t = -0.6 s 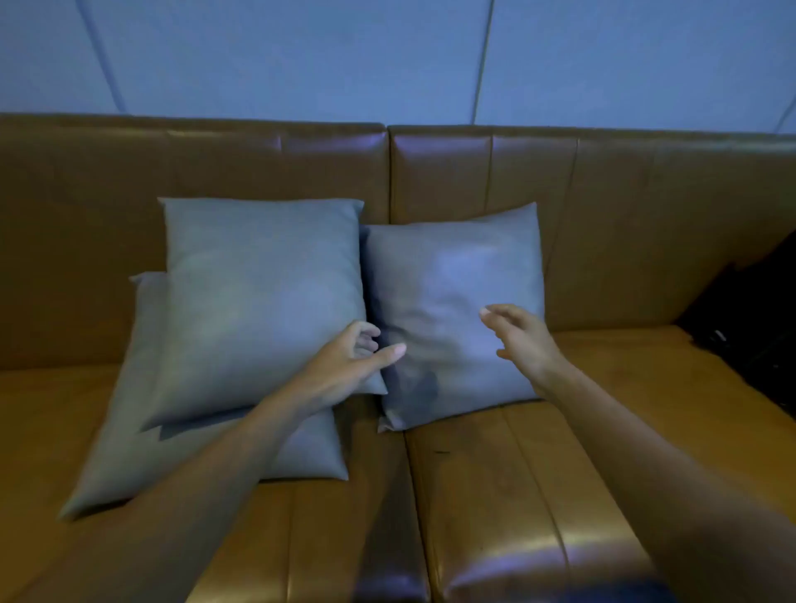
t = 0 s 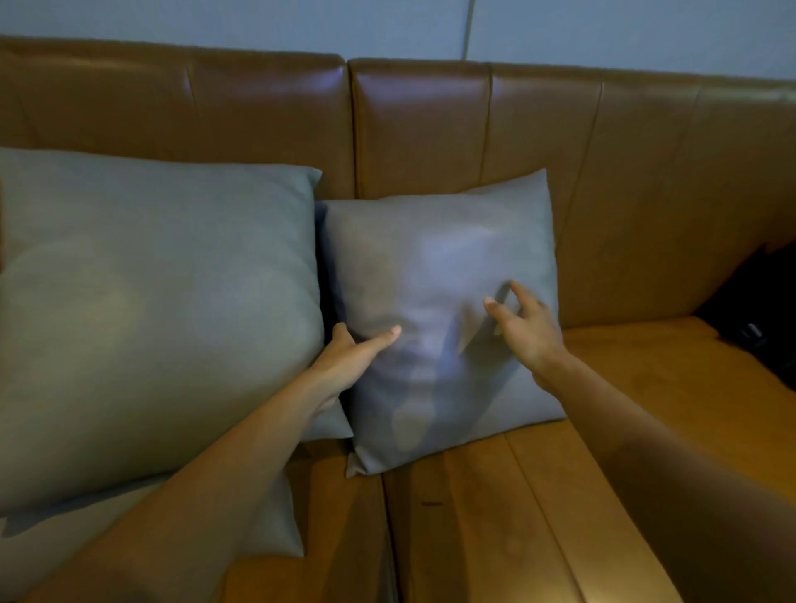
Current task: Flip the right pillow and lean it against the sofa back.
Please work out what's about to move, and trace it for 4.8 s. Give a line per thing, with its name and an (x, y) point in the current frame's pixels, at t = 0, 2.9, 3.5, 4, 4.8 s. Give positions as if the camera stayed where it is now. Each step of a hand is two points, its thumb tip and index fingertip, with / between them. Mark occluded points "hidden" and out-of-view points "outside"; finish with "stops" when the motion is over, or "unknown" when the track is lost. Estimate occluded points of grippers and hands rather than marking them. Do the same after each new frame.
purplish gray leather pillow: (442, 321) (367, 436) (383, 419) (486, 399) (437, 411)
left hand: (398, 327)/(354, 324) (324, 279)/(347, 307) (402, 319)/(382, 302) (525, 271)/(531, 272) (387, 363)/(343, 290)
right hand: (487, 296)/(509, 282) (426, 350)/(422, 322) (522, 394)/(494, 406) (566, 481)/(550, 497) (555, 389)/(565, 376)

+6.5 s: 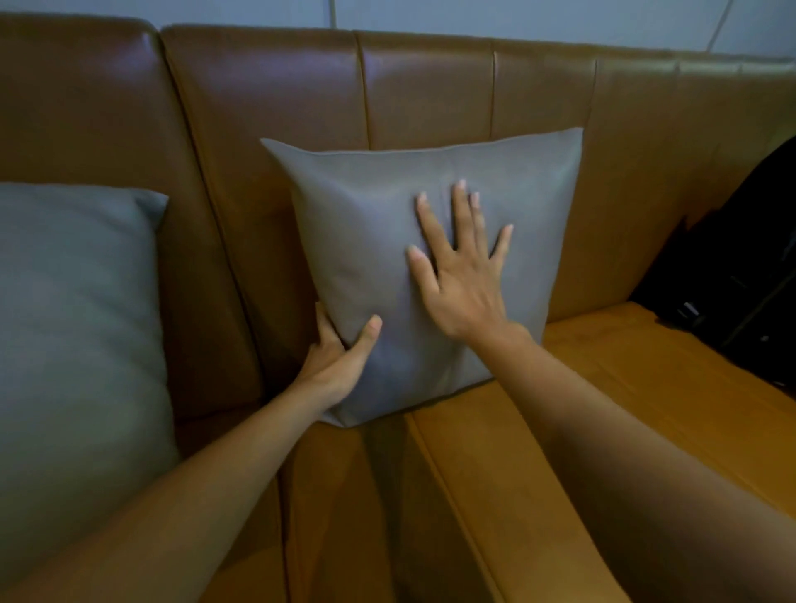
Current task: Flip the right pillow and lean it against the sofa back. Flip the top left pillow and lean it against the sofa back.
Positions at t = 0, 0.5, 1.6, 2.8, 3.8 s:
purplish gray leather pillow: (433, 271) (441, 278) (454, 281) stops
light gray piped pillow: (62, 354) (62, 354) (62, 354) (62, 354) outside
left hand: (380, 316)/(320, 298) (365, 300)/(347, 303) (292, 426)/(292, 384) (396, 457)/(366, 413) outside
right hand: (423, 246)/(437, 194) (555, 213)/(561, 214) (316, 306)/(339, 241) (353, 265)/(337, 208) outside/(15, 383)

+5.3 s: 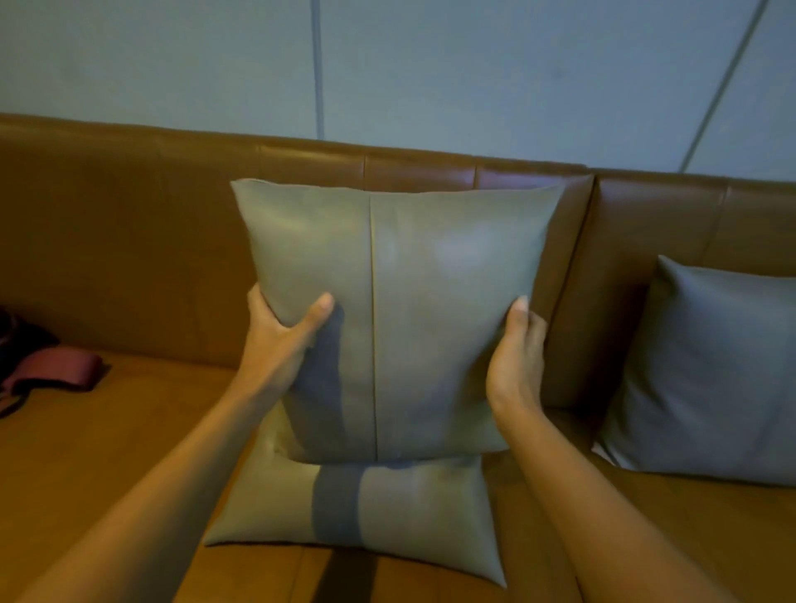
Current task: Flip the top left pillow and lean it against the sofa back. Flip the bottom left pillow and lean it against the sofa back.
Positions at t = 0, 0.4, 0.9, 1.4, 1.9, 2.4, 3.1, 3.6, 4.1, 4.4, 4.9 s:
light gray piped pillow: (396, 323) (399, 320) (397, 319) (397, 319) (395, 320) (619, 271) (545, 353) (539, 353) stops
left hand: (332, 298)/(283, 265) (359, 389)/(293, 330) (342, 385)/(334, 372) (344, 430)/(366, 465) (354, 313)/(316, 303) (574, 359)/(471, 293) (520, 404)/(453, 346) (512, 396)/(453, 339) (495, 392)/(450, 348) (426, 402)/(413, 356) (330, 455)/(299, 411)
right hand: (523, 302)/(513, 306) (515, 336)/(509, 334) (465, 298)/(460, 319) (476, 237)/(455, 254) (493, 290)/(479, 305) (772, 276)/(742, 280) (634, 365)/(630, 356) (625, 372)/(623, 367) (542, 411)/(568, 375) (461, 413)/(461, 377) (361, 440)/(350, 401)

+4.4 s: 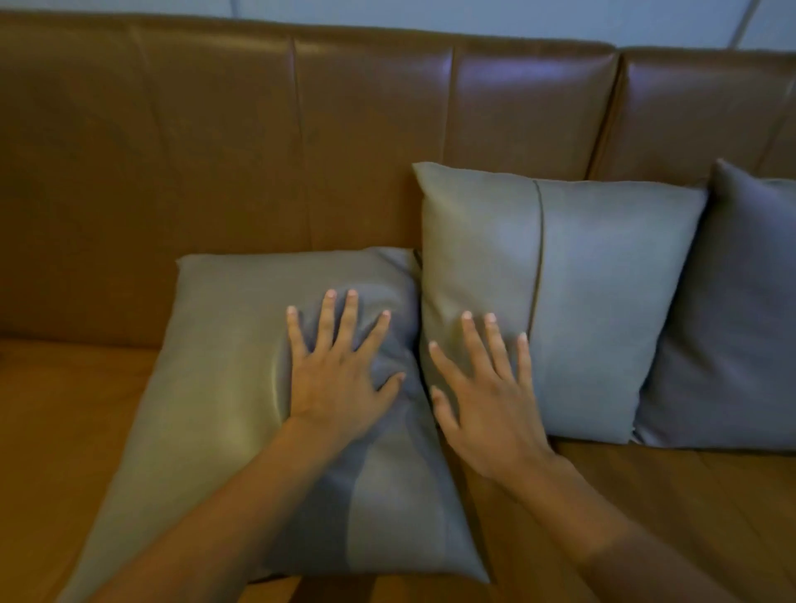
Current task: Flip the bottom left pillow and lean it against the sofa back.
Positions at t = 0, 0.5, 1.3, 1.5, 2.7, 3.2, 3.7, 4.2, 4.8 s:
large gray leather pillow: (284, 404) (284, 404) (291, 404) (288, 408) outside outside (234, 599) (217, 380) (76, 506)
left hand: (398, 379)/(379, 319) (260, 461)/(220, 401) (176, 537)/(125, 487) (150, 527)/(104, 488) outside outside/(67, 529) (30, 544)/(40, 573) outside/(15, 468) outside
right hand: (444, 390)/(443, 343) (302, 438)/(288, 384) (386, 470)/(429, 431) (381, 499)/(428, 453) (441, 375)/(445, 367) outside/(309, 541) (421, 573)/(401, 574) (387, 356)/(407, 335) outside/(167, 342)

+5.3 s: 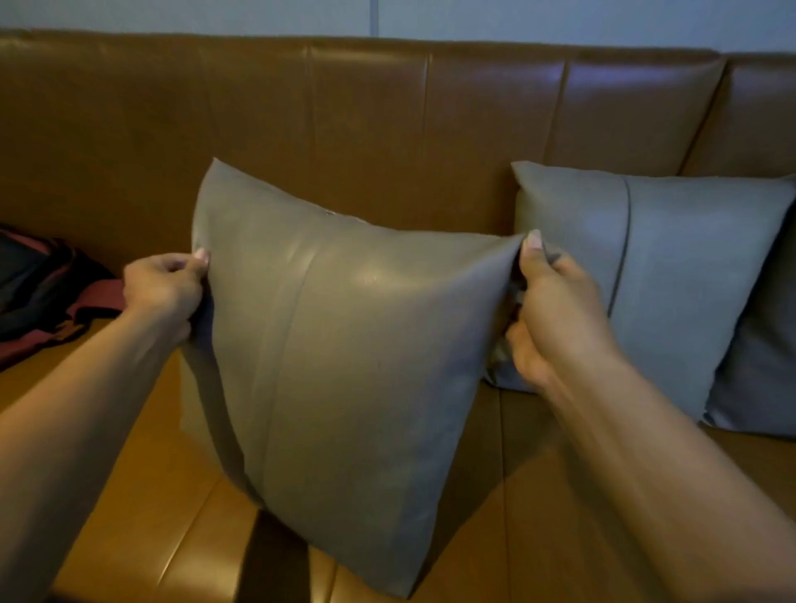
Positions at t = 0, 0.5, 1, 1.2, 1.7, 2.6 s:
large gray leather pillow: (336, 367) (389, 246) (393, 257) stops
left hand: (201, 241)/(212, 261) (272, 190)/(278, 199) (415, 243)/(391, 183) (416, 241)/(391, 179) (490, 275)/(473, 187) (529, 244)/(519, 170)
right hand: (523, 233)/(493, 246) (540, 124)/(533, 144) (451, 220)/(448, 178) (476, 206)/(478, 164) (556, 203)/(572, 168) (631, 209)/(652, 175)

